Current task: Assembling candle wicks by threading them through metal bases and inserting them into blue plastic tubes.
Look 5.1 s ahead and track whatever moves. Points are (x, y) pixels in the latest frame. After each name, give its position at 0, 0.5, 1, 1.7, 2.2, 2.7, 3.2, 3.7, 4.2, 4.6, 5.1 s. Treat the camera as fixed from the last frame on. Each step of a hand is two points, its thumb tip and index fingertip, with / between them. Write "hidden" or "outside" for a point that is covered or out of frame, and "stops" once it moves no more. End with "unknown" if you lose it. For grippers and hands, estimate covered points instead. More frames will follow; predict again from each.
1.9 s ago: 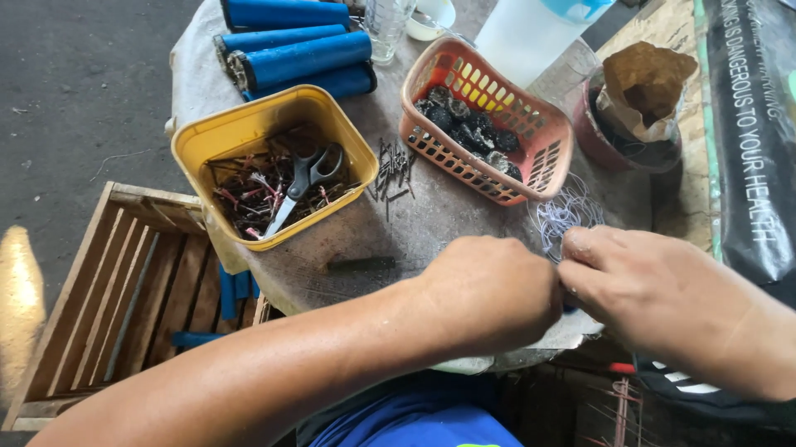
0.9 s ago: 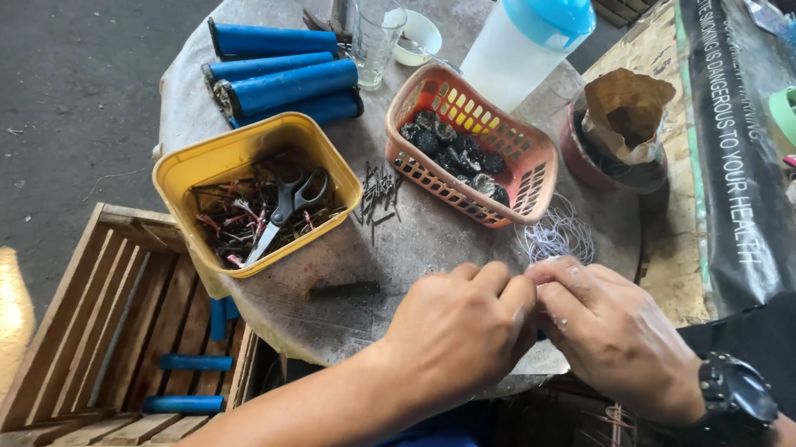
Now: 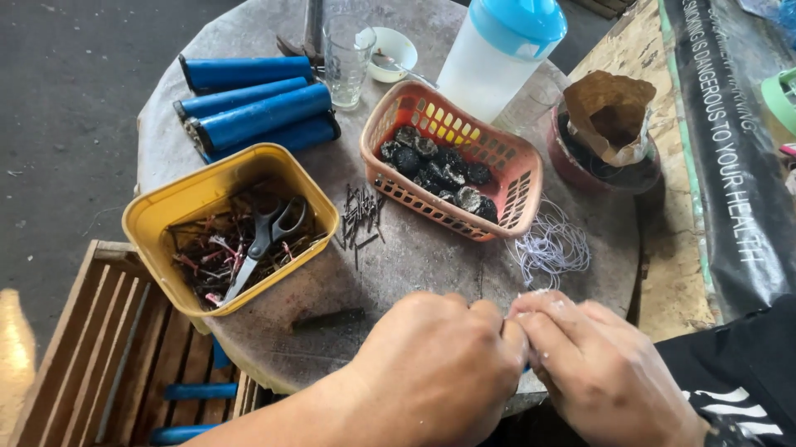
blue plastic tube: (526, 364) (528, 356) (537, 363) (541, 362) (542, 360) (543, 365) (552, 365) (560, 368) (560, 366) (559, 364) (562, 374)
left hand: (500, 362)/(499, 344) (500, 352)/(490, 350) (507, 360)/(503, 352) (514, 362)/(509, 353) (517, 357)/(507, 355) (515, 366)/(508, 356) (524, 360)/(519, 359) (533, 363)/(528, 360) (546, 367)/(526, 359) (535, 363)/(525, 357) (536, 357)/(529, 359)
right hand: (538, 339)/(517, 319) (541, 342)/(526, 324) (567, 356)/(538, 331) (564, 355)/(542, 331) (560, 348)/(541, 334) (561, 358)/(542, 334) (568, 359)/(547, 336) (573, 361)/(554, 338) (572, 358)/(556, 337) (570, 354)/(554, 340) (580, 374)/(559, 351)

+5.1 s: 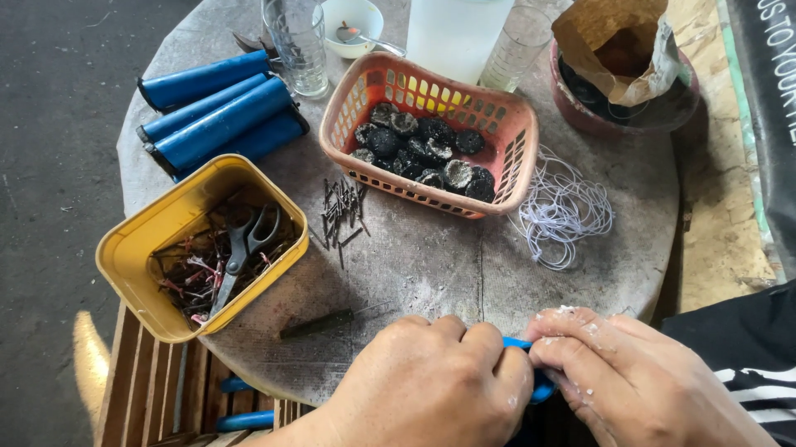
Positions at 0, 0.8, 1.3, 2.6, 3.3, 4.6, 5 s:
blue plastic tube: (537, 379) (557, 374) (554, 373) (548, 371) (552, 381) (513, 402) (507, 379)
left hand: (499, 364)/(491, 367) (522, 369)/(514, 369) (522, 377)/(516, 361) (536, 384)/(507, 378) (538, 385)/(508, 381) (501, 385)/(475, 380) (485, 361)/(463, 374)
right hand: (567, 372)/(540, 348) (570, 362)/(557, 340) (566, 359)/(554, 337) (589, 391)/(559, 371) (588, 393)/(587, 397) (527, 384)/(511, 365) (521, 367)/(510, 363)

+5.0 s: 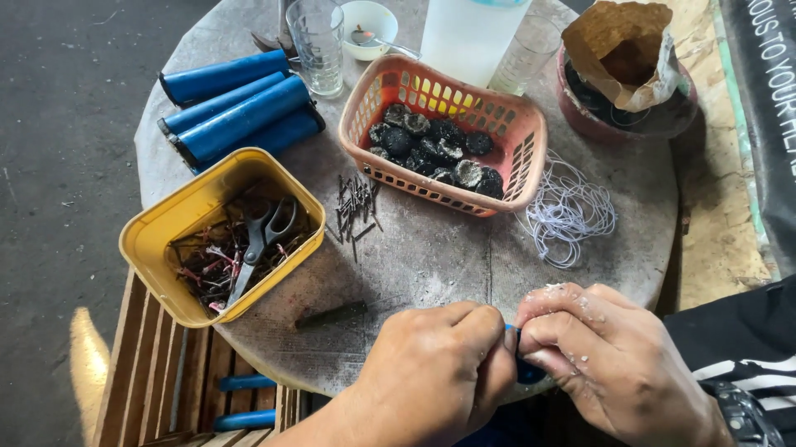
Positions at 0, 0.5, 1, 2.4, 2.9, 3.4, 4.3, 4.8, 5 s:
blue plastic tube: (525, 360) (512, 348) (521, 352) (510, 350) (502, 342) (513, 334) (509, 354) (493, 348) (497, 355)
left hand: (504, 343)/(482, 355) (490, 318)/(468, 349) (504, 319)/(479, 339) (480, 303)/(468, 330) (473, 301)/(465, 330) (481, 300)/(468, 329) (487, 314)/(469, 338) (472, 316)/(459, 330) (484, 320)/(465, 335)
right hand: (539, 348)/(527, 346) (530, 339)/(521, 340) (536, 339)/(528, 343) (519, 323)/(522, 321) (510, 327)/(506, 320) (552, 330)/(517, 318) (515, 348)/(513, 338) (506, 348)/(505, 339) (507, 344)/(511, 338)

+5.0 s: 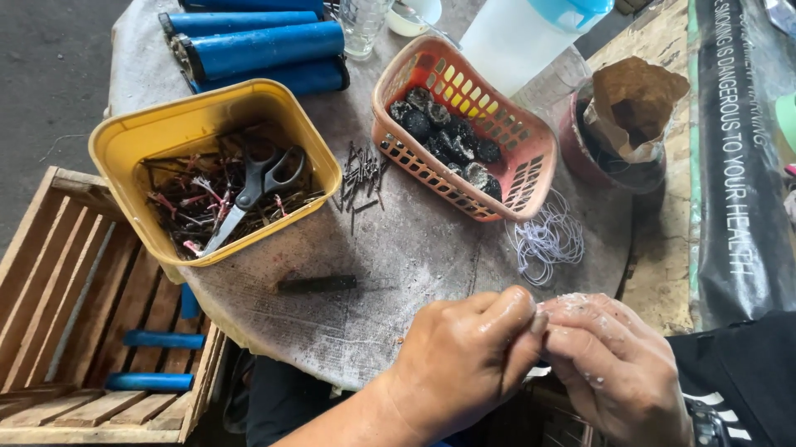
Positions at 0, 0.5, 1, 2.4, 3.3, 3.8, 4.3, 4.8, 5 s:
blue plastic tube: (540, 358) (542, 356) (532, 336) (526, 329) (529, 333) (539, 348) (537, 347) (538, 341) (544, 335)
thin metal pin with white wick string: hidden hidden hidden hidden (529, 337) (542, 352) (537, 353) (532, 344) (542, 337)
left hand: (539, 321)/(513, 333) (542, 316)/(513, 329) (523, 308)/(496, 322) (508, 290)/(487, 307) (500, 306)/(489, 314) (503, 318)/(489, 337) (496, 320)/(486, 339) (496, 316)/(485, 331) (516, 313)/(514, 300)
right hand: (547, 349)/(546, 344) (548, 347)/(543, 340) (542, 345)/(536, 335) (541, 337)/(538, 339) (507, 350)/(516, 304) (517, 357)/(532, 317) (516, 348)/(532, 317) (521, 339)/(529, 312) (528, 345)/(540, 298)

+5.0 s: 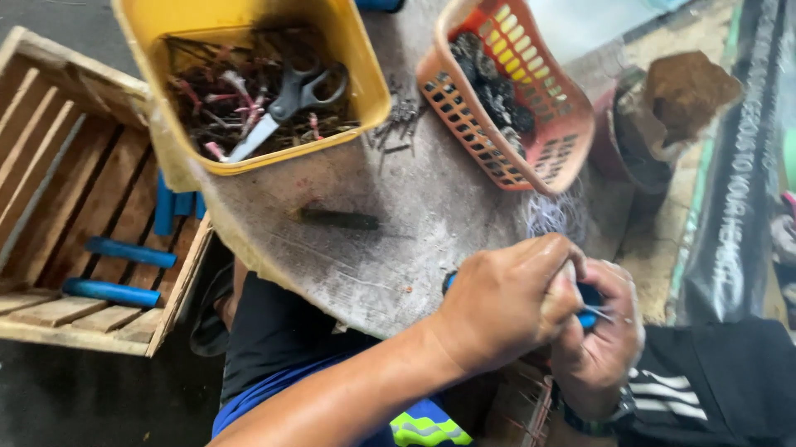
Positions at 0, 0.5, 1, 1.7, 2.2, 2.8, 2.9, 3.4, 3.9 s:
blue plastic tube: (582, 309) (578, 267) (559, 237) (583, 234) (579, 237) (588, 238) (591, 236) (590, 243) (566, 235)
thin metal pin with white wick string: (592, 310) (614, 250) (599, 200) (611, 201) (603, 209) hidden hidden hidden (635, 194)
left hand: (568, 284)/(567, 272) (592, 235)/(580, 274) (582, 193)/(559, 234) (603, 212)/(583, 245) (589, 206)/(579, 236) (626, 184)/(613, 214) (640, 192)/(628, 201) (611, 183)/(588, 180) (629, 176)/(592, 188)
right hand: (570, 316)/(579, 275) (594, 261)/(593, 242) (583, 215)/(579, 204) (607, 216)/(597, 191) (605, 213)/(609, 195) (615, 207)/(596, 196) (606, 202)/(596, 192) (610, 211)/(590, 206) (592, 216)/(593, 186)

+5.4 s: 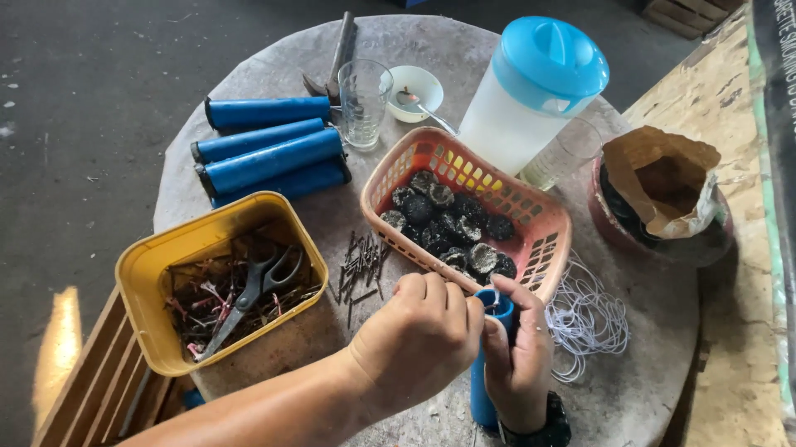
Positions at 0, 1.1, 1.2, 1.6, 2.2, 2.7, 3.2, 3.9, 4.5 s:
blue plastic tube: (485, 360) (474, 364) (473, 366) (480, 379) (477, 378) (472, 369) (485, 376) (445, 399) outside
thin metal pin with white wick string: (490, 307) (466, 321) (464, 327) (474, 336) (471, 341) hidden hidden hidden outside
left hand: (458, 308)/(450, 324) (439, 337)/(425, 353) (433, 344)/(425, 361) (445, 355)/(439, 370) (452, 359)/(428, 376) (436, 312)/(424, 322) (446, 313)/(438, 326) (399, 305)/(396, 317) outside
right hand: (492, 320)/(498, 282) (454, 343)/(484, 291) (451, 349)/(479, 297) (471, 355)/(484, 306) (468, 356)/(483, 307) (452, 321)/(441, 303) (463, 326)/(452, 306) (416, 321)/(417, 308) outside/(517, 388)

